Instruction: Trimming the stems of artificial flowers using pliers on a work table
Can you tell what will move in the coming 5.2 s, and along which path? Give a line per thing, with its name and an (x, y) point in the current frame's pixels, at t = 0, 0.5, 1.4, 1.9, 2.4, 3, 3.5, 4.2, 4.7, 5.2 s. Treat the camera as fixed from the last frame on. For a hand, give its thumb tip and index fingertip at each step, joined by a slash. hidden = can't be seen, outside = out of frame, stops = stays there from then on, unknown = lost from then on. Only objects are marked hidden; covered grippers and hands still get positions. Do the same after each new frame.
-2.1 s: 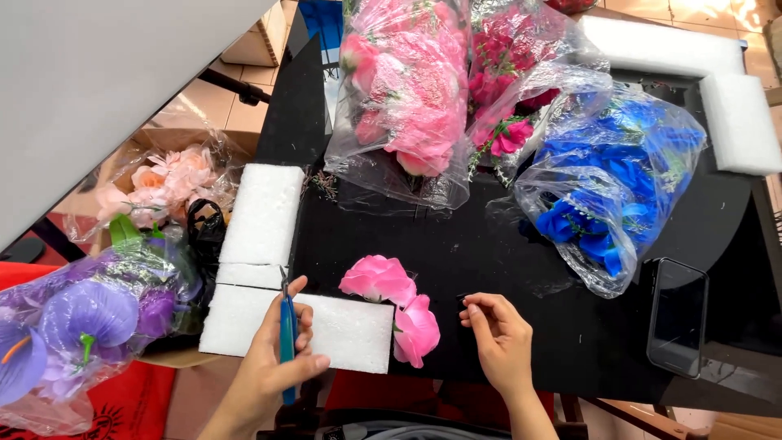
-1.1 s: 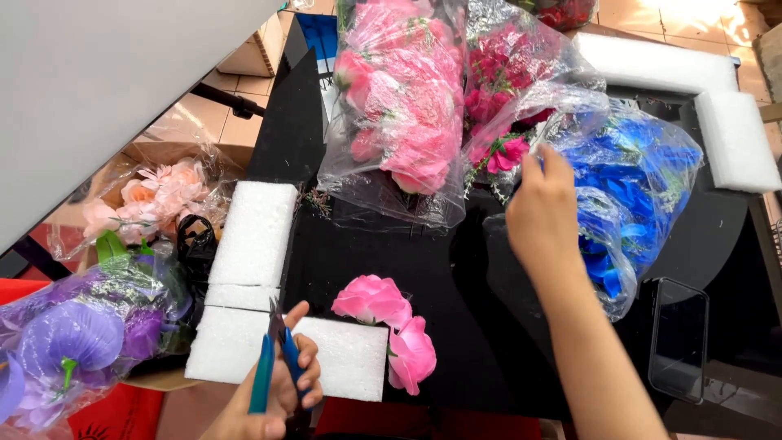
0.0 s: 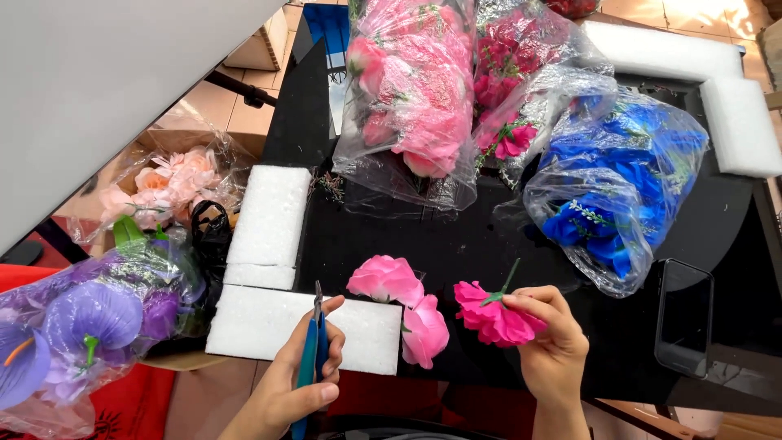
blue-handled cutting pliers: (314, 341) (335, 346) (323, 362) (354, 360) (368, 370) (377, 374) (376, 376) stops
magenta artificial flower: (497, 313) (448, 357) (372, 415) (396, 368) (400, 378) (400, 384) stops
left hand: (336, 382)/(343, 301) (361, 377)/(356, 326) (359, 372)/(342, 358) (364, 409)/(366, 313) (372, 420)/(381, 319) (376, 418)/(394, 331) (376, 422)/(391, 336) (382, 418)/(390, 348) (384, 425)/(397, 340) (382, 419)/(383, 328)
right hand: (504, 317)/(510, 298) (459, 359)/(448, 350) (376, 414)/(369, 385) (410, 366)/(393, 347) (398, 373)/(396, 355) (391, 379)/(400, 359) (391, 378)/(399, 362) (388, 381)/(398, 364) (392, 384)/(401, 373) (399, 375)/(404, 365)

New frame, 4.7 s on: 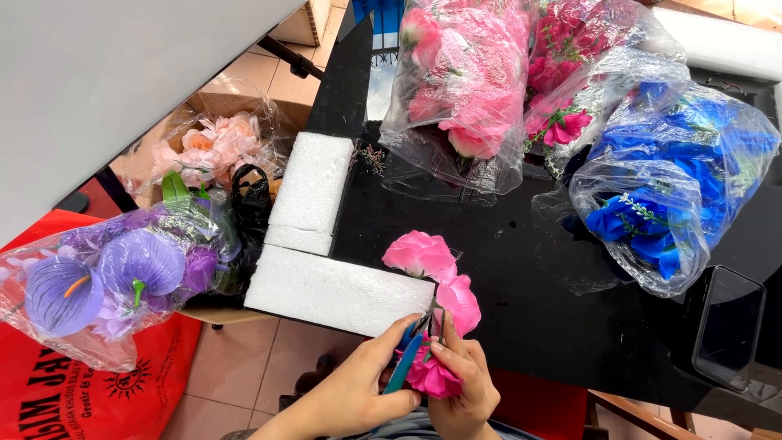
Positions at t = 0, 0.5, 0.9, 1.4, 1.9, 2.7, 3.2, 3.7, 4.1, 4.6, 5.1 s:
blue-handled cutting pliers: (411, 350) (414, 352) (417, 353) (420, 357) (421, 357) (425, 361) (426, 360) (422, 357) (410, 354) (412, 356) (407, 351)
left hand: (419, 394)/(434, 316) (414, 390)/(420, 303) (417, 396)/(429, 309) (421, 400)/(432, 310) (414, 401)/(432, 309) (426, 405)/(427, 311) (427, 398)/(426, 314) (416, 396)/(424, 316) (404, 386)/(433, 318) (405, 383)/(425, 323) (399, 386)/(434, 326)

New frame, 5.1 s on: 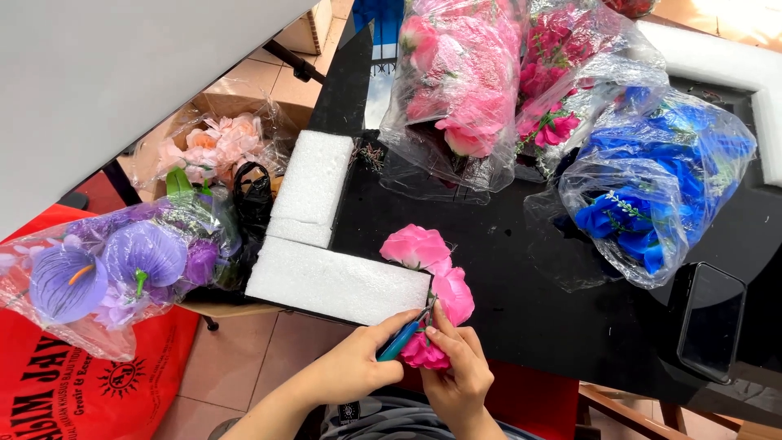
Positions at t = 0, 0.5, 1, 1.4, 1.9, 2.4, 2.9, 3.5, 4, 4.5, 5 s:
blue-handled cutting pliers: (402, 336) (399, 338) (409, 342) (407, 339) (397, 337) (398, 334) (397, 330) stops
magenta artificial flower: (425, 347) (428, 348) (430, 350) (425, 350) (442, 344) (455, 340) (451, 348) (446, 349) (448, 351) (446, 352) (453, 345)
left hand: (394, 368)/(428, 313) (397, 380)/(434, 318) (405, 376)/(420, 300) (396, 366)/(415, 303) (394, 372)/(431, 317) (393, 371)/(428, 313) (383, 356)/(409, 299) (385, 345)/(400, 284) (381, 347)/(400, 285) (386, 338)/(402, 283) (385, 347)/(415, 292)
right hand: (424, 343)/(428, 333) (427, 345)/(430, 332) (426, 343)/(432, 331) (423, 342)/(427, 331) (435, 343)/(441, 329) (459, 341)/(463, 329) (450, 346)/(455, 337) (445, 347)/(448, 342) (446, 350)/(450, 341) (446, 350)/(446, 341) (455, 344)/(458, 333)

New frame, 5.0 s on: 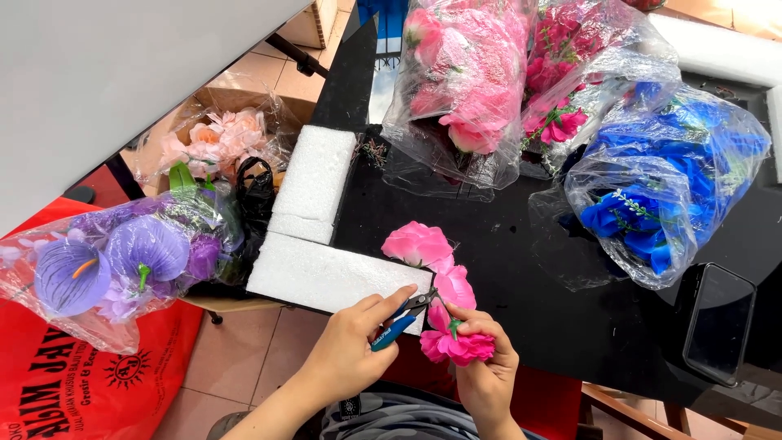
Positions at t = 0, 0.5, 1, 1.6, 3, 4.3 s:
blue-handled cutting pliers: (398, 321) (398, 322) (353, 279) (327, 249) (419, 305) (442, 323)
magenta artificial flower: (456, 342) (453, 341) (468, 355) (441, 334) (464, 329) (484, 335)
left hand: (387, 343)/(418, 288) (391, 345)/(416, 287) (354, 309)/(366, 247) (331, 270)/(313, 214) (420, 334)/(428, 265) (437, 354)/(464, 291)
right hand: (458, 342)/(461, 330) (455, 341)/(461, 330) (466, 351)/(473, 340) (434, 342)/(440, 327) (459, 332)/(467, 323) (486, 338)/(497, 323)

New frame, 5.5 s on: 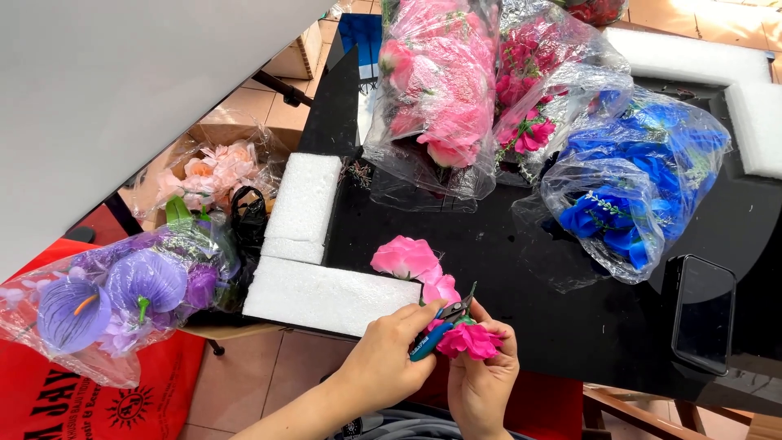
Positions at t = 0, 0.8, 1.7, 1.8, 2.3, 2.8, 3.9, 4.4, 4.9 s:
blue-handled cutting pliers: (437, 329) (413, 312) (383, 275) (382, 273) (377, 268) (385, 275) (387, 293) (432, 332) (440, 334)
magenta artificial flower: (468, 337) (465, 332) (499, 327) (497, 320) (473, 327) (444, 328) (442, 360) (462, 344) (464, 351)
left hand: (430, 351)/(450, 304) (411, 336)/(442, 290) (373, 295)/(387, 243) (373, 293)/(385, 243) (403, 271)/(401, 269) (418, 278)/(406, 274) (422, 302)/(415, 295) (441, 365)/(462, 313) (450, 368)/(470, 310)
right hand: (467, 339)/(481, 328) (473, 330)/(480, 321) (498, 328)/(505, 321) (499, 323)/(500, 315) (476, 325)/(481, 320) (455, 330)/(452, 316) (449, 356)/(458, 347) (463, 340)/(480, 342) (457, 346)/(479, 347)

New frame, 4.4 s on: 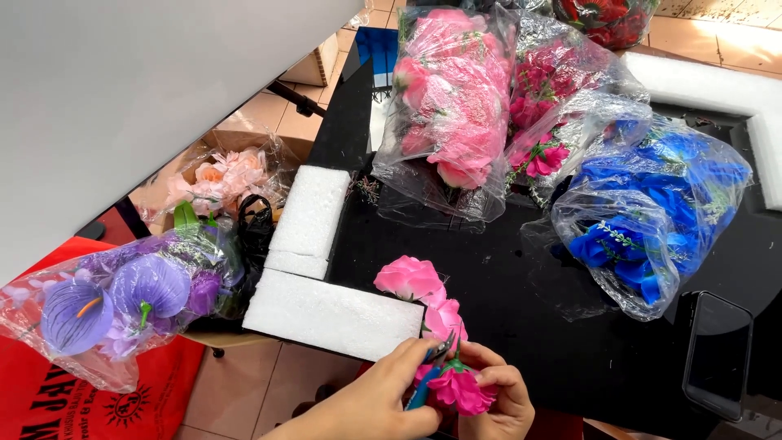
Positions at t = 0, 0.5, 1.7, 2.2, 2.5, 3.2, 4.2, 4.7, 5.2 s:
blue-handled cutting pliers: (425, 373) (433, 375) (441, 378) (438, 380) (429, 373) (344, 219) (430, 297) (439, 279) (359, 188)
magenta artificial flower: (457, 384) (458, 391) (464, 397) (462, 395) (469, 380) (484, 367) (517, 350) stops
left hand: (432, 410)/(458, 353) (442, 414)/(466, 351) (462, 413)/(459, 345) (463, 405)/(471, 367) (456, 377)/(460, 342) (358, 235)/(338, 211) (412, 293)/(433, 294) (429, 294)/(439, 269) (368, 196)/(362, 187)
right hand: (458, 379)/(475, 383) (452, 385)/(474, 389) (457, 390)/(476, 394) (457, 388)/(477, 395) (474, 384)/(483, 376) (490, 366)/(503, 363) (522, 352)/(535, 347) (527, 350)/(537, 343) (529, 347)/(540, 342)

